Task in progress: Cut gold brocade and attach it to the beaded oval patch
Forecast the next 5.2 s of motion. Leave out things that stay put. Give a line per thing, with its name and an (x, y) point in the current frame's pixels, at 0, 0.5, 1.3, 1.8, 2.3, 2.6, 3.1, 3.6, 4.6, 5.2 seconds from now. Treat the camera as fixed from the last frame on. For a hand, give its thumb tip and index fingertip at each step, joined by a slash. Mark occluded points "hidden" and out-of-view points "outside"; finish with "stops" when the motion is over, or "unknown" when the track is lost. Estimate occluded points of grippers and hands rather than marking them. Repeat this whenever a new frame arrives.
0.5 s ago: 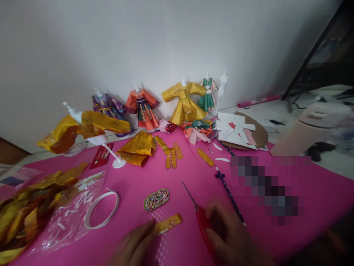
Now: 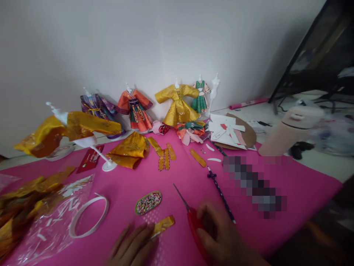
red-handled scissors: (191, 215) (192, 214) (194, 211) (197, 216) (189, 225) (187, 224) (188, 224) (185, 228) (188, 223) (189, 219)
right hand: (201, 232)/(201, 227) (202, 232)/(201, 225) (203, 233)/(204, 225) (203, 226)/(199, 207) (199, 242)/(187, 211) (197, 240)/(186, 211) (198, 240)/(186, 211) (199, 243)/(182, 215) (197, 238)/(186, 211) (197, 232)/(187, 207)

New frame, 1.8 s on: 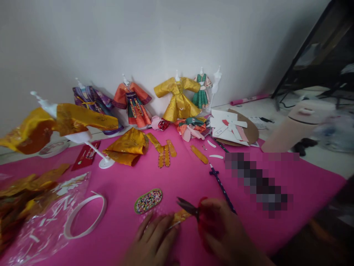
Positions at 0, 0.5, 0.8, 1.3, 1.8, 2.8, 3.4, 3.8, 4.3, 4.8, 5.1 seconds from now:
red-handled scissors: (200, 215) (192, 224) (190, 223) (190, 223) (188, 227) (190, 223) (191, 218) (192, 222) (192, 218) (192, 216) (193, 214)
left hand: (169, 245)/(180, 226) (164, 245)/(178, 225) (165, 246)/(180, 224) (162, 246)/(177, 224) (159, 245)/(175, 225) (161, 233)/(162, 231) (160, 233)/(164, 231) (159, 234)/(164, 229) (160, 235)/(165, 234) (157, 234)/(163, 230) (153, 234)/(159, 228)
right hand: (206, 225)/(202, 206) (202, 241)/(190, 210) (200, 239)/(188, 210) (201, 240)/(188, 210) (202, 243)/(185, 215) (200, 237)/(188, 210) (200, 231)/(190, 206) (202, 236)/(190, 208) (201, 234)/(191, 206) stops

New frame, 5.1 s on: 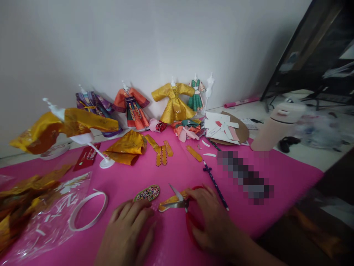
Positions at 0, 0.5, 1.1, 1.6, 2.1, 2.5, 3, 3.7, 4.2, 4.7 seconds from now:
beaded oval patch: (147, 195) (147, 195) (148, 195) (148, 195) (154, 188) stops
left hand: (151, 221)/(156, 217) (142, 208)/(147, 194) (143, 204)/(146, 196) (143, 203)/(146, 198) (151, 194)/(153, 189) (134, 207)/(136, 203) (154, 212)/(162, 208) (166, 222)/(169, 215) (170, 227)/(177, 212) (173, 230)/(179, 216)
right hand: (195, 221)/(185, 195) (196, 222)/(187, 194) (197, 220)/(188, 193) (195, 220)/(187, 193) (197, 216)/(188, 193) (197, 214)/(189, 193) (198, 213)/(191, 192) (198, 215)/(190, 191) (196, 221)/(187, 193) (194, 221)/(182, 195)

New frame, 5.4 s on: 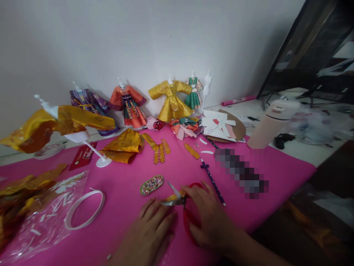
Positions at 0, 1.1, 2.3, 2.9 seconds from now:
beaded oval patch: (152, 185) (152, 185) (152, 187) (155, 202)
left hand: (175, 228)/(179, 216) (150, 200)/(158, 187) (152, 191)/(154, 183) (149, 209)/(152, 196)

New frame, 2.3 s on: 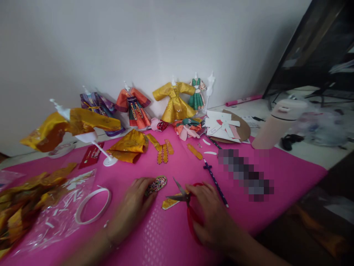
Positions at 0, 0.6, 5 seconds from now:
beaded oval patch: (156, 186) (158, 201) (167, 233)
left hand: (155, 190)/(157, 182) (152, 207)/(155, 195) (158, 243)/(166, 233)

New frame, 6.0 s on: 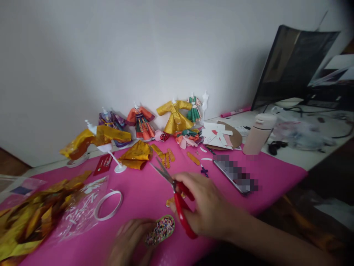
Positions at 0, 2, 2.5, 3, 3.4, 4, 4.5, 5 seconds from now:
red-handled scissors: (176, 188) (188, 202) (190, 204) (192, 203) (193, 206) (191, 212) (190, 216) (190, 216)
beaded oval patch: (159, 231) hidden hidden (178, 210) (179, 212) (178, 219) (177, 222) (176, 223)
right hand: (176, 203)/(172, 187) (191, 216)/(183, 200) (191, 217)/(185, 198) (191, 216)/(186, 196) (192, 216)/(186, 198) (188, 223)/(184, 205) (189, 226)/(183, 208) (188, 227)/(183, 209)

